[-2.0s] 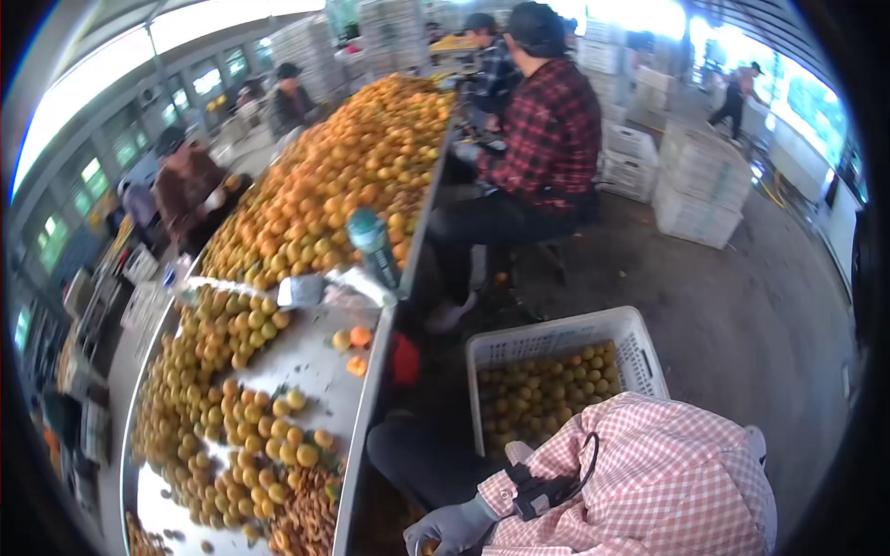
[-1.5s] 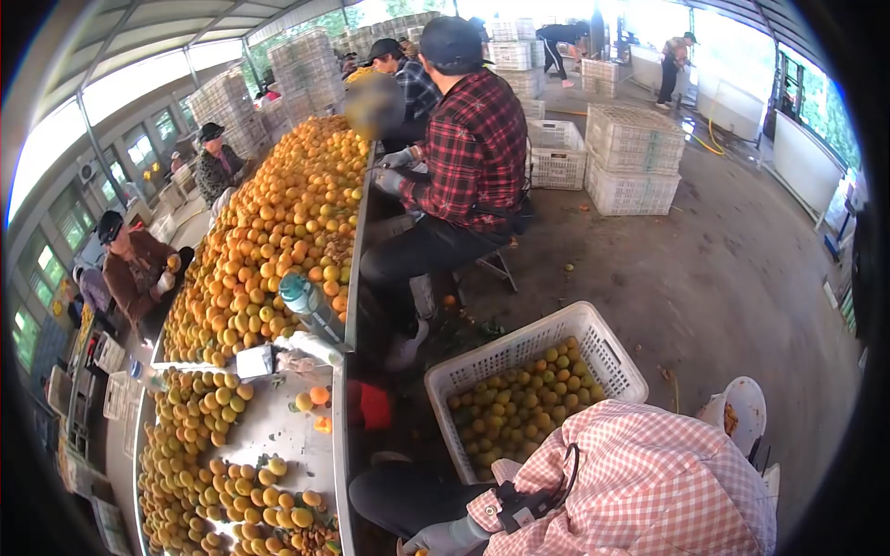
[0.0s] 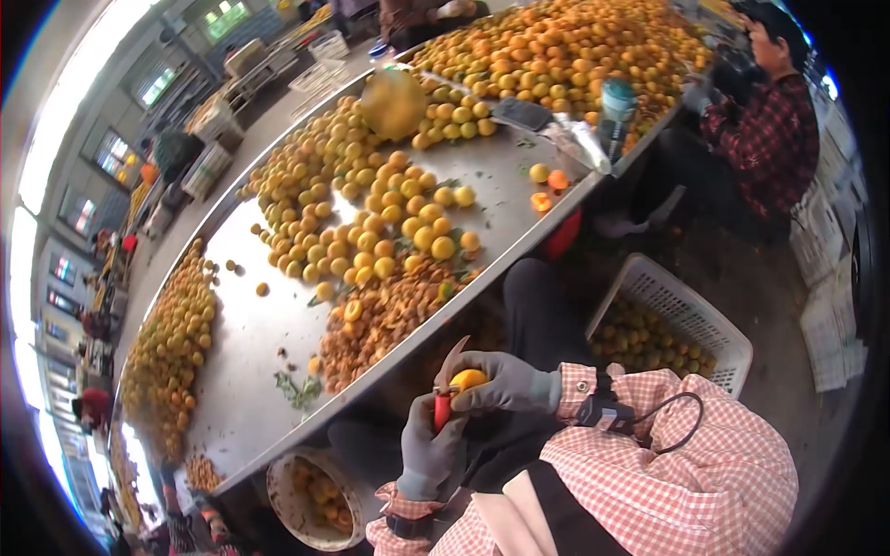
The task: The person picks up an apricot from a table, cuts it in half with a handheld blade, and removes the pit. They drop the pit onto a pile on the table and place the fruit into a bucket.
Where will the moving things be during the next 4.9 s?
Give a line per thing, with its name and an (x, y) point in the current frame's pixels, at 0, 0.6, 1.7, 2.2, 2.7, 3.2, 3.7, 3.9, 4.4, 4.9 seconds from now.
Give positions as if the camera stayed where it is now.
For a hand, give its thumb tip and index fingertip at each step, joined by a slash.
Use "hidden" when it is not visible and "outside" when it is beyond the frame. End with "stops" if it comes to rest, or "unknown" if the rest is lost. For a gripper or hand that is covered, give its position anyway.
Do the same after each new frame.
red-handled curved knife: (444, 392) (417, 404) (448, 406) (440, 386) (440, 384) (442, 385) (441, 385) (438, 389) (421, 405) (435, 377)
orange apricot: (469, 381) (467, 373) (451, 380) (447, 347) (448, 348) (451, 356) (444, 363) (441, 365) (458, 354) (454, 388)
left hand: (462, 411)/(449, 398) (438, 423)/(426, 408) (446, 414)/(433, 395) (450, 404)/(434, 391) (443, 403)/(431, 389) (440, 403)/(431, 393) (437, 405)/(428, 393) (433, 405)/(422, 391) (439, 416)/(430, 405) (475, 400)/(425, 365)
right hand: (457, 409)/(445, 387) (468, 400)/(451, 362) (445, 405)/(435, 365) (453, 350)/(436, 336) (450, 354)/(440, 334) (453, 348)/(438, 343) (458, 347)/(437, 356) (457, 347)/(439, 357) (469, 326)/(453, 347) (446, 362)/(437, 372)

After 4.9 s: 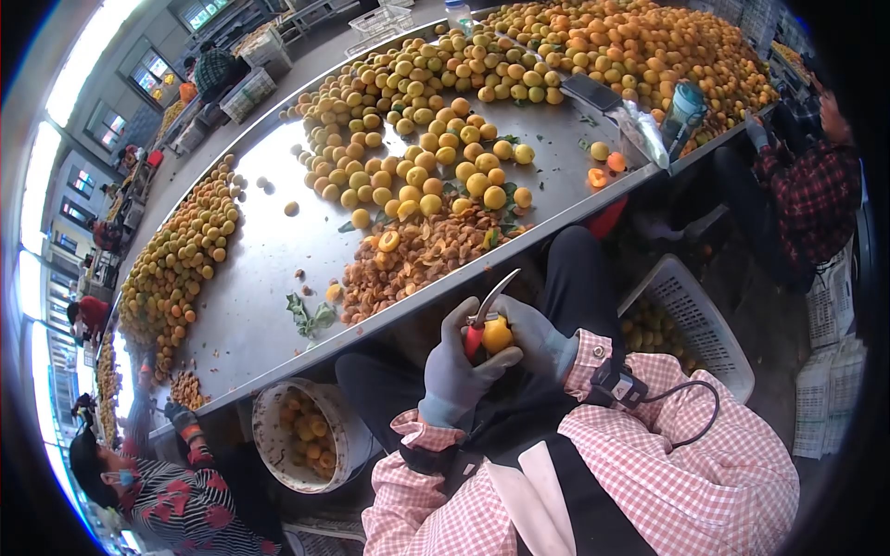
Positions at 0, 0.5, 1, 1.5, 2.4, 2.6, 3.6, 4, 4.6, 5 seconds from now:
red-handled curved knife: (478, 320) (496, 331) (479, 323) (506, 330) (484, 314) (478, 327) (499, 303) (476, 297) (469, 290) (467, 326)
orange apricot: (495, 335) (503, 334) (517, 318) (524, 315) (504, 315) (504, 318) (511, 291) (512, 297) (519, 285) (535, 300)
left hand: (514, 351)/(469, 305) (531, 356)/(493, 295) (511, 333)/(501, 290) (538, 332)/(516, 279) (524, 327)/(483, 275) (518, 333)/(495, 290) (522, 308)/(502, 268) (499, 301)/(497, 281) (485, 297)/(487, 286) (480, 338)/(472, 315)
right hand: (493, 305)/(480, 315) (489, 324)/(477, 312) (540, 267)/(519, 289) (533, 265)/(523, 287) (508, 264)/(497, 277) (523, 272)/(511, 294) (519, 265)/(510, 265) (520, 291)/(524, 275) (538, 256)/(506, 268) (518, 326)/(520, 278)

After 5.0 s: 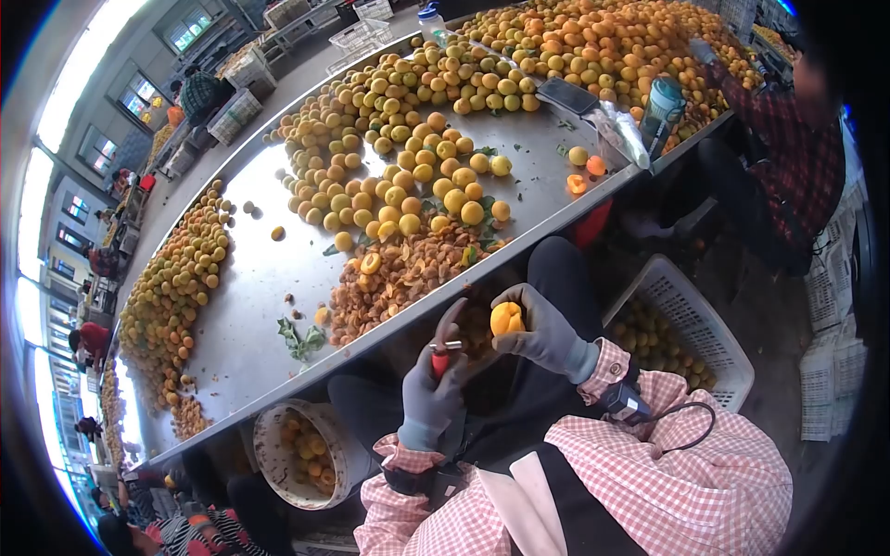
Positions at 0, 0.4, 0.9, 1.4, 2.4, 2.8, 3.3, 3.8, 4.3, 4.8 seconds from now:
red-handled curved knife: (444, 347) (477, 368) (464, 349) (460, 351) (453, 344) (456, 347) (462, 332) (504, 374) (443, 363) (402, 316)
orange apricot: (508, 320) (499, 336) (486, 324) (482, 325) (472, 319) (478, 313) (485, 346) (496, 359) (474, 349) (446, 336)
left hand: (457, 358)/(448, 335) (484, 381)/(469, 349) (462, 361)/(451, 336) (454, 362)/(445, 336) (447, 352)/(441, 332) (456, 363)/(453, 347) (499, 363)/(448, 312) (512, 376)/(495, 319) (488, 360)/(472, 310) (415, 322)/(453, 307)
right hand: (491, 346)/(493, 298) (486, 376)/(479, 318) (469, 335)/(473, 310) (468, 342)/(467, 312) (481, 307)/(469, 310) (495, 294)/(476, 307) (483, 318)/(470, 326) (479, 332)/(467, 337) (489, 319)/(474, 332) (482, 294)/(463, 312)

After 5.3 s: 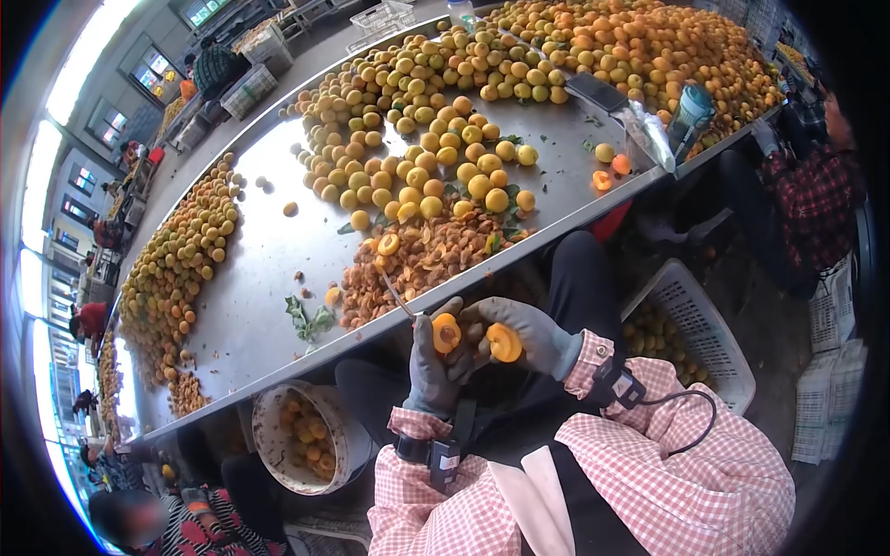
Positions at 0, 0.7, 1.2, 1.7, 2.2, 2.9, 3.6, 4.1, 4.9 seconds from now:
red-handled curved knife: (406, 309) (332, 377) (282, 440) (293, 465) (299, 460) (318, 427) (376, 359) (409, 333) (423, 349)
orange apricot: (445, 334) (365, 388) (311, 445) (296, 491) (298, 478) (346, 414) (473, 370) (500, 391) (504, 388)
apricot half: (503, 342) (471, 342) (357, 387) (272, 428) hidden hidden hidden hidden hidden
left hand: (416, 314)/(459, 306) (332, 382)/(377, 360) (283, 446)/(312, 419) (277, 496)/(288, 470) (281, 486)/(291, 461) (324, 431)/(327, 405) (392, 365)/(420, 343) (425, 345)/(457, 324) (432, 322)/(439, 309)
right hand: (488, 308)/(471, 312) (485, 348)/(458, 318) (362, 386)/(339, 370) (265, 411)/(259, 415) (296, 444)/(294, 437) (340, 410)/(340, 402) (464, 374)/(454, 366) (499, 379)/(482, 379) (488, 370)/(484, 378)

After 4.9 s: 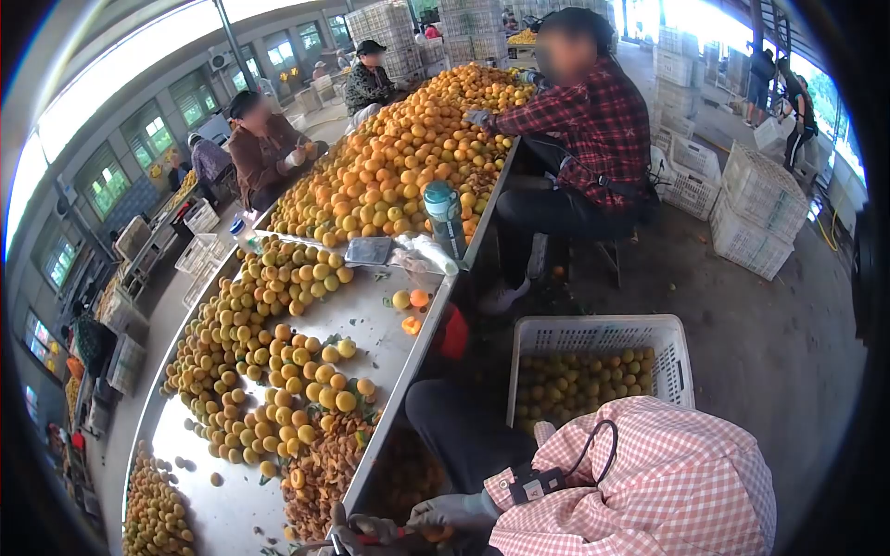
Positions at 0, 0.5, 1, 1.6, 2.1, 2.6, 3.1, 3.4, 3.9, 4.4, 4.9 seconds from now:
red-handled curved knife: (355, 541) outside outside outside outside outside outside outside outside outside outside
orange apricot: (434, 530) (420, 524) (422, 537) (419, 539) (406, 543) (412, 536) (400, 513) (405, 499) hidden hidden hidden
left hand: (345, 522)/(346, 510) (311, 547)/(319, 527) outside/(346, 543) outside/(348, 537) outside/(347, 551) (345, 553)/(371, 541) outside outside outside outside outside
right hand: (410, 527)/(415, 533) (414, 531)/(403, 521) (424, 554)/(405, 540) (417, 551)/(405, 540) outside/(386, 539) (405, 547)/(398, 536) (385, 487)/(378, 509) (381, 479)/(385, 493) (358, 512)/(355, 519) outside outside

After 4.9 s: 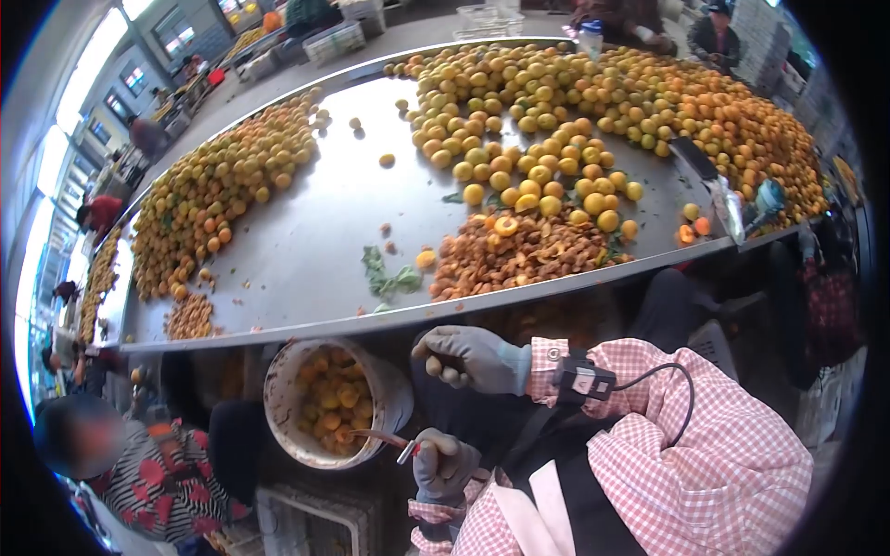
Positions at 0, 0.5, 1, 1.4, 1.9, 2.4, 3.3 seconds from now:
red-handled curved knife: (405, 446) (464, 379) (500, 349) (508, 344) (549, 346) (558, 361) (540, 353)
yellow apricot: hidden hidden (598, 202) (619, 200) (592, 332) (599, 348) (615, 293)
left hand: (420, 446)/(450, 451) (480, 378)/(503, 385) (516, 347)/(530, 356) (526, 344)/(537, 351) (560, 352)/(547, 331) (571, 370)/(563, 354) (557, 365)/(552, 361)
right hand: (434, 331)/(423, 349) (582, 239)/(577, 235) (601, 205)/(602, 191) (625, 199)/(612, 195) (578, 348)/(566, 328) (589, 371)/(576, 333) (630, 278)/(607, 289)

